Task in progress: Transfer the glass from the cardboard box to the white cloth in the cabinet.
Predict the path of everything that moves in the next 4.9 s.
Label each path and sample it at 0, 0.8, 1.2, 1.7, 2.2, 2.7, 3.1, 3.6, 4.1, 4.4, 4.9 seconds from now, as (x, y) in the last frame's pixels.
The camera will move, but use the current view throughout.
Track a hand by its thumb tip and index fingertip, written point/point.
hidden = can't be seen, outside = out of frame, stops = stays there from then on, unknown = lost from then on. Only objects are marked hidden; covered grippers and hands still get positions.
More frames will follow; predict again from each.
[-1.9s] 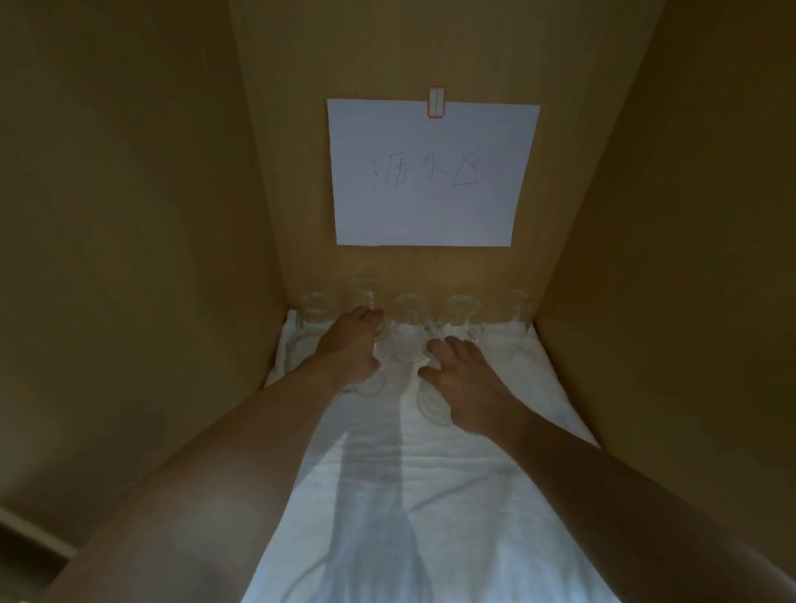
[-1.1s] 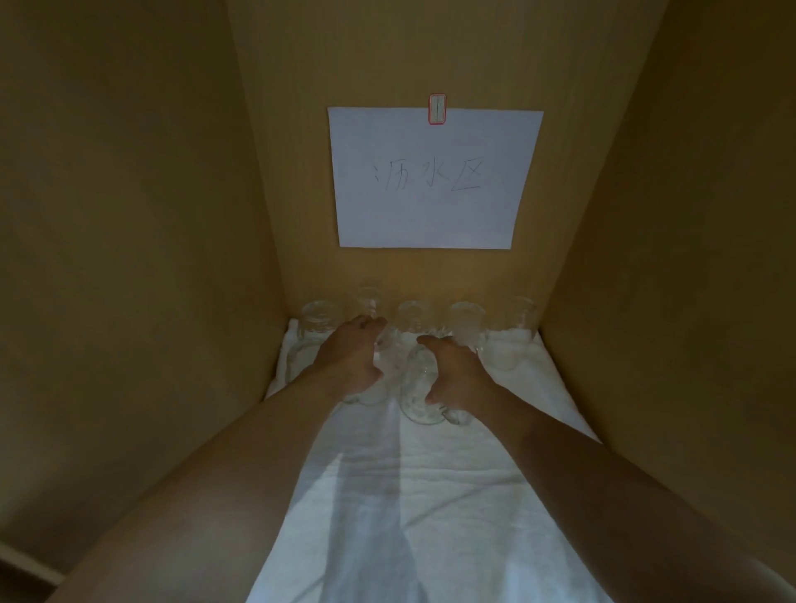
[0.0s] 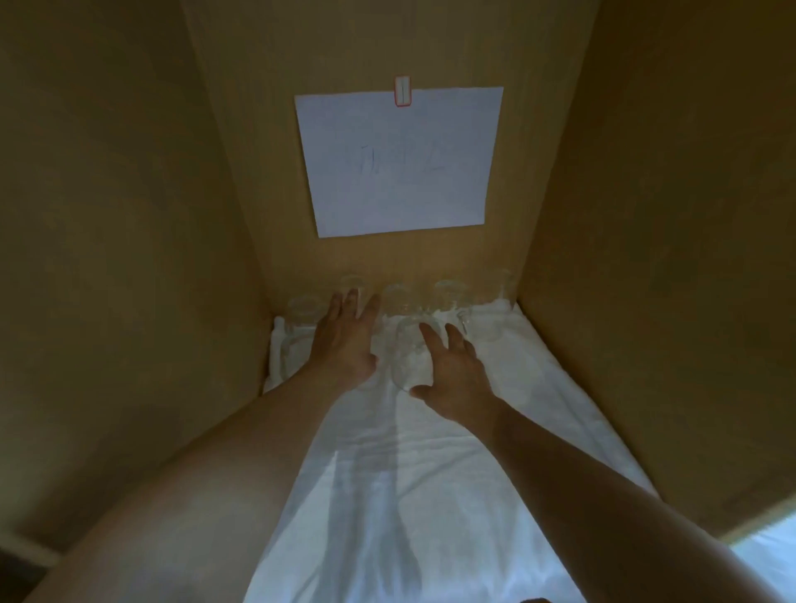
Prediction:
left hand: (375, 353)/(371, 289) (459, 466)/(406, 354) outside unknown
right hand: (409, 387)/(424, 320) (497, 501)/(504, 371) outside/(397, 516) unknown

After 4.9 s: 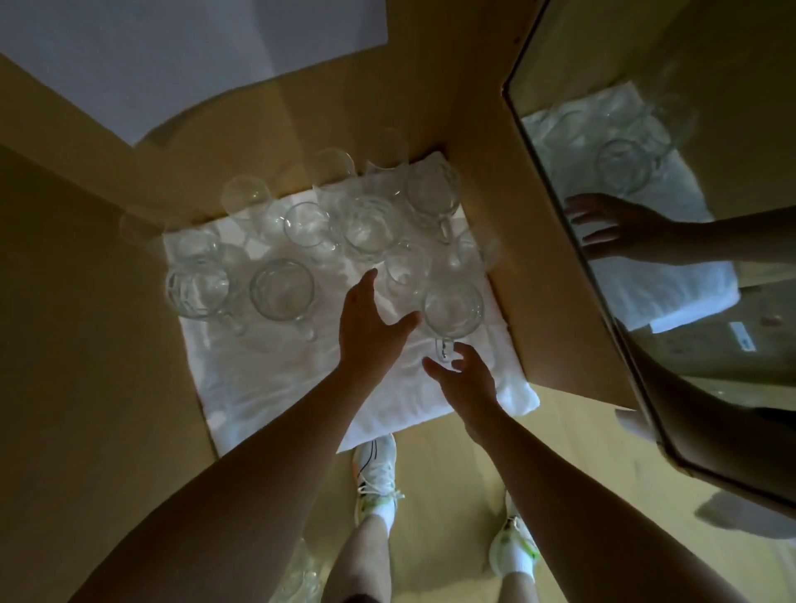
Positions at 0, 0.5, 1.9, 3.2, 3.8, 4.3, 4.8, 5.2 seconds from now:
dimpled glass mug with handle: (450, 311) (451, 311) (544, 522) hidden hidden hidden hidden hidden
tall clear glass tumbler: (404, 270) (407, 271) (339, 522) hidden hidden hidden hidden hidden
left hand: (420, 311)/(372, 269) (433, 288)/(386, 254) outside unknown
right hand: (422, 358)/(449, 342) (425, 345)/(430, 356) (522, 579)/outside unknown

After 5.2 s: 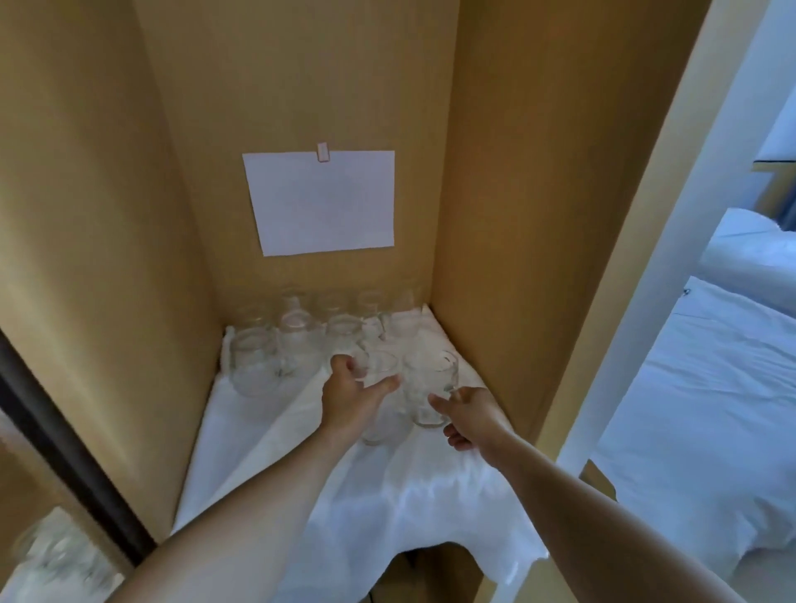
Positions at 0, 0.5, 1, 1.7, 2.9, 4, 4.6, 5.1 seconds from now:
dimpled glass mug with handle: (432, 387) (409, 381) (400, 383) (413, 344) (388, 341) stops
tall clear glass tumbler: (379, 394) (360, 398) (352, 377) (352, 374) (354, 375) (403, 365) (434, 354) (423, 334)
left hand: (403, 374)/(360, 367) (383, 384)/(342, 377) (368, 363)/(335, 353) (370, 361)/(340, 349) (370, 362)/(338, 347) (397, 394)/(367, 352) (375, 438)/(361, 399) (372, 440)/(358, 402)
right hand: (430, 394)/(443, 412) (411, 401)/(425, 413) (428, 388)/(428, 386) (413, 368)/(418, 338) (381, 362)/(400, 312) (414, 348)/(423, 335) (419, 345)/(438, 312) (407, 330)/(427, 297)

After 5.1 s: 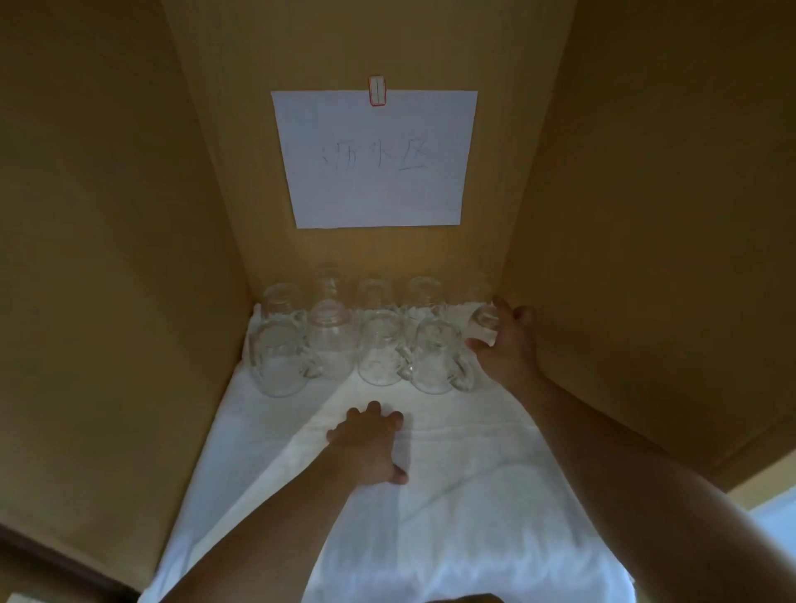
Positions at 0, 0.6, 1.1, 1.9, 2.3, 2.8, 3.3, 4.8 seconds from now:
left hand: (406, 481)/(395, 423) (406, 478)/(397, 420) (409, 450)/(388, 403) (378, 591)/(329, 491) outside outside outside (45, 554)/(33, 533)
right hand: (465, 339)/(496, 299) (464, 346)/(504, 302) (465, 395)/(506, 351) (438, 572)/(463, 461) outside/(262, 521) outside outside (94, 590)/(144, 553)

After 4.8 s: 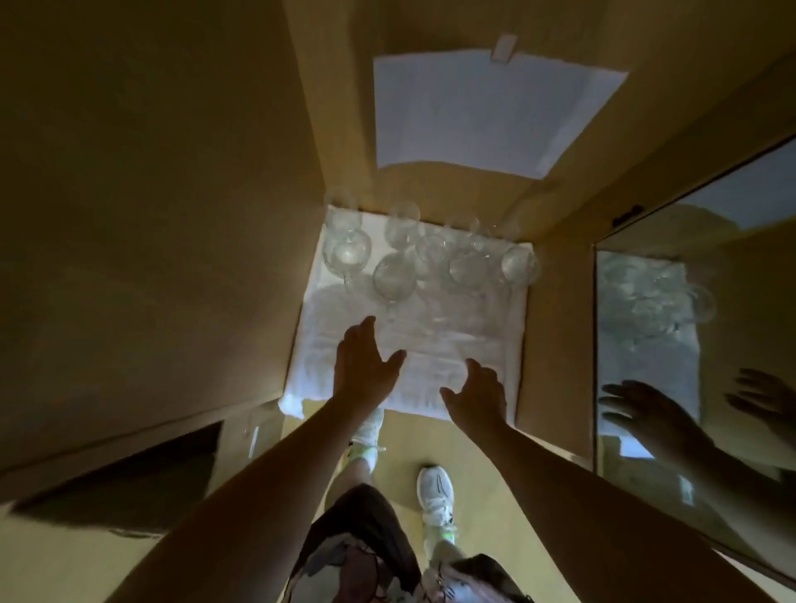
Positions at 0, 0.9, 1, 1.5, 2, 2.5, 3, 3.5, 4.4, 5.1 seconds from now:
dimpled glass mug with handle: (394, 279) (394, 279) (394, 279) (398, 276) (410, 312) (392, 353) (389, 438) hidden hidden outside
tall clear glass tumbler: hidden (483, 331) (483, 331) (480, 336) (453, 357) (485, 387) (612, 539) hidden outside outside
left hand: (404, 349)/(367, 316) (409, 318)/(386, 310) (409, 314)/(388, 308) (401, 312)/(403, 311) (403, 336)/(403, 342) (381, 383)/(388, 399) (349, 547)/(357, 550) unknown
right hand: (442, 386)/(470, 359) (457, 356)/(457, 316) (458, 360)/(456, 323) (457, 362)/(462, 327) (426, 367)/(462, 346) (444, 392)/(489, 351) (546, 576)/(653, 442) unknown

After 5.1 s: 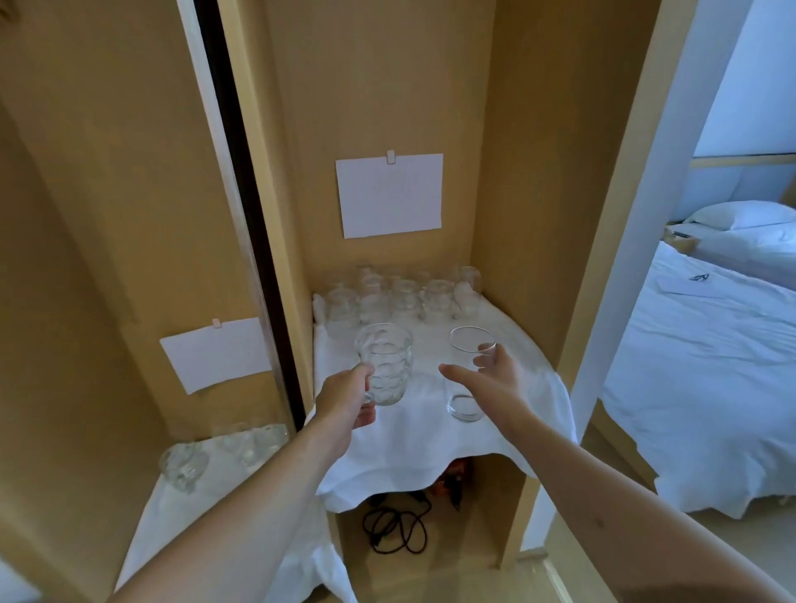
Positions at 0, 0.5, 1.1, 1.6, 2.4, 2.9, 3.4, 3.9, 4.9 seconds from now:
dimpled glass mug with handle: (384, 363) (371, 338) (365, 332) (365, 340) (370, 333) (366, 334) (360, 334) stops
tall clear glass tumbler: (470, 373) (430, 334) (409, 324) (409, 327) (409, 330) (410, 326) (410, 327) (407, 322) (380, 316)
left hand: (370, 367)/(367, 385) (362, 343)/(362, 356) (366, 347)/(364, 358) (360, 364)/(359, 365) (354, 347)/(344, 317) (381, 343)/(371, 319) (370, 334)/(359, 319) (367, 329)/(355, 308) (366, 324)/(354, 304)
right hand: (439, 365)/(474, 350) (407, 332)/(435, 320) (388, 331)/(408, 310) (396, 348)/(411, 329) (393, 350)/(411, 333) (395, 341)/(409, 331) (396, 344)/(417, 328) (399, 347)/(412, 323) (394, 311)/(368, 293)

